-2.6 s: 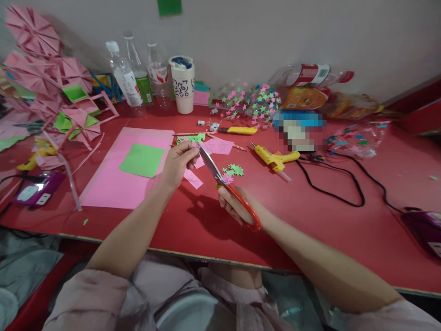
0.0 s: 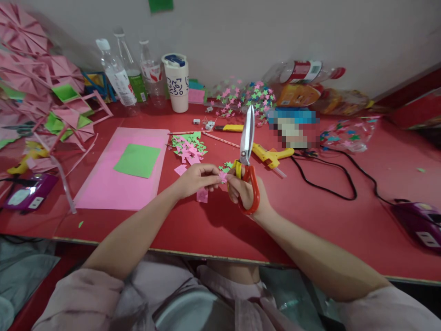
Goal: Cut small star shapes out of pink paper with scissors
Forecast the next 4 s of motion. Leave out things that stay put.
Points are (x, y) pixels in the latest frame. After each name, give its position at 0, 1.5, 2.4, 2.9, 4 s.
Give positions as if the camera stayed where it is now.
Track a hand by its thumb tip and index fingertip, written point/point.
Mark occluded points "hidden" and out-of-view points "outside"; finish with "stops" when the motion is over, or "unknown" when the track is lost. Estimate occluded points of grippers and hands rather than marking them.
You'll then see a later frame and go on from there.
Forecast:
red and yellow handled scissors: (245, 164) (221, 182) stops
small pink paper cutout: (223, 177) (189, 145) (189, 143) (189, 144) (194, 142)
left hand: (223, 179)/(219, 182) (188, 146)/(187, 150) (187, 143)/(188, 147) (187, 143)/(187, 147) (192, 145)/(190, 154)
right hand: (224, 173)/(233, 182) (210, 186)/(221, 198) (211, 187)/(222, 199) (210, 186)/(223, 199) (209, 186)/(218, 202)

